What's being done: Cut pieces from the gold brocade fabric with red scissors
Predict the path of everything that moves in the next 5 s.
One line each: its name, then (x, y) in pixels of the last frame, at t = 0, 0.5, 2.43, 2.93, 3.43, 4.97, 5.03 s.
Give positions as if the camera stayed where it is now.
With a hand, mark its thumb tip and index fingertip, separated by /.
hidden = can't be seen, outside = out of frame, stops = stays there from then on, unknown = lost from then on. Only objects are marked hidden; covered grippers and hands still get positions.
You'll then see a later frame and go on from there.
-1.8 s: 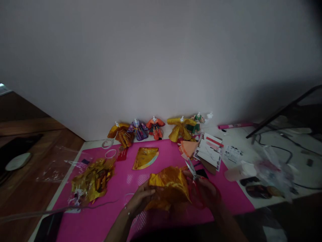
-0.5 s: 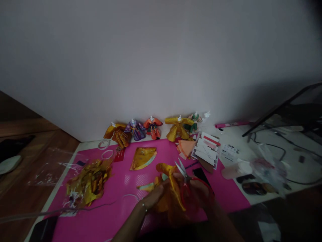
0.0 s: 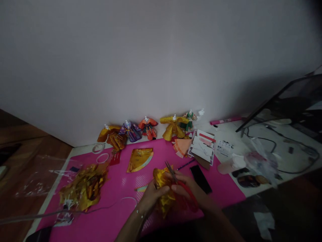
red-handled scissors: (179, 184) (186, 178) (180, 194) (180, 194) (180, 194) (185, 201) (185, 201)
gold brocade fabric: (164, 188) (157, 190) (151, 194) (152, 193) (152, 192) (156, 196) (157, 197)
left hand: (170, 187)/(171, 177) (160, 180)/(162, 182) (158, 195)/(153, 193) unknown
right hand: (169, 189)/(163, 176) (178, 175)/(176, 173) (207, 184)/(208, 182) (207, 184)/(208, 183) (186, 193)/(187, 189) (185, 203)/(178, 199) (185, 205)/(177, 200)

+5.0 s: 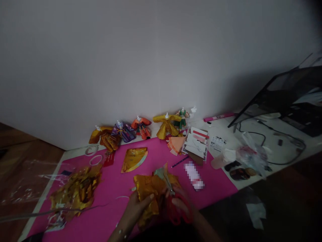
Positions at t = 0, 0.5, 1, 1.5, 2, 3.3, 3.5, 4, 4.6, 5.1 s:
red-handled scissors: (174, 198) (167, 200) (167, 199) (168, 198) (168, 198) (171, 191) (177, 190) (170, 208) (172, 201) (172, 202)
left hand: (154, 193)/(154, 190) (156, 195)/(156, 192) (150, 187)/(157, 185) (146, 186)/(143, 188) (148, 186)/(154, 190) (145, 186)/(152, 179) (142, 186)/(150, 179) (141, 188)/(146, 185) (151, 192)/(153, 187) (152, 193)/(154, 190)
right hand: (172, 201)/(166, 197) (166, 207)/(160, 203) unknown

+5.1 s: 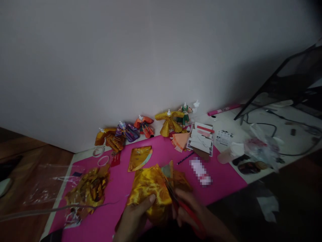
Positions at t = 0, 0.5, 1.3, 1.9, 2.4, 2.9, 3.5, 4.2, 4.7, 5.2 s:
right hand: (176, 213)/(169, 210) (176, 214)/(168, 210) (175, 215)/(173, 218) (176, 214)/(172, 217) (178, 218)/(172, 220) (178, 216)/(168, 199) (178, 216)/(168, 213) (176, 215)/(167, 219) (176, 219)/(167, 221) (176, 219)/(168, 222)

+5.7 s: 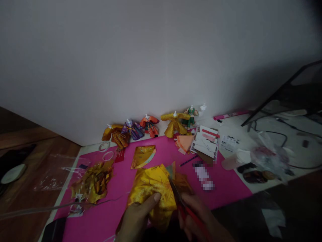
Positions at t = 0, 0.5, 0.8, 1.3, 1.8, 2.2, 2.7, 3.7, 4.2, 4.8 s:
left hand: (158, 191)/(162, 188) (161, 195)/(166, 194) (161, 196)/(167, 197) (161, 195)/(165, 195) (158, 196)/(163, 199) (158, 198)/(161, 196) (160, 202)/(164, 202) (161, 202)/(163, 203) (160, 201)/(163, 195) (164, 207)/(165, 204)
right hand: (186, 218)/(175, 217) (185, 217)/(174, 194) (184, 217)/(172, 198) (183, 217)/(177, 218) (179, 218)/(178, 221) (179, 220)/(177, 223) (183, 220)/(179, 222) (179, 217)/(178, 220) (178, 215)/(177, 219) (184, 217)/(183, 220)

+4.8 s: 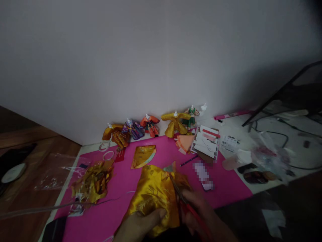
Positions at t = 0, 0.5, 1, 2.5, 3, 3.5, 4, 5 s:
red-handled scissors: (184, 201) (184, 201) (182, 202) (178, 208) (181, 208) (179, 209) stops
gold brocade fabric: (154, 196) (154, 197) (151, 194) (143, 191) (144, 195) (145, 199) (145, 199) hidden
left hand: (165, 207)/(166, 204) (164, 208)/(164, 193) (158, 194)/(161, 194) (153, 191)/(153, 186) (153, 198)/(156, 188) (153, 202)/(156, 196) (155, 205)/(157, 194) unknown
right hand: (185, 218)/(184, 221) (180, 215)/(181, 219) (179, 217)/(178, 220) (179, 222)/(169, 218) (175, 218)/(171, 216) (176, 222)/(171, 214) (174, 223)/(169, 215) (176, 229)/(172, 225)

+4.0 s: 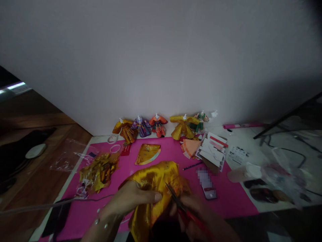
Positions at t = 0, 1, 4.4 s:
gold brocade fabric: (153, 191) hidden (168, 186)
right hand: (178, 221)/(172, 212) (181, 225)/(175, 223) unknown

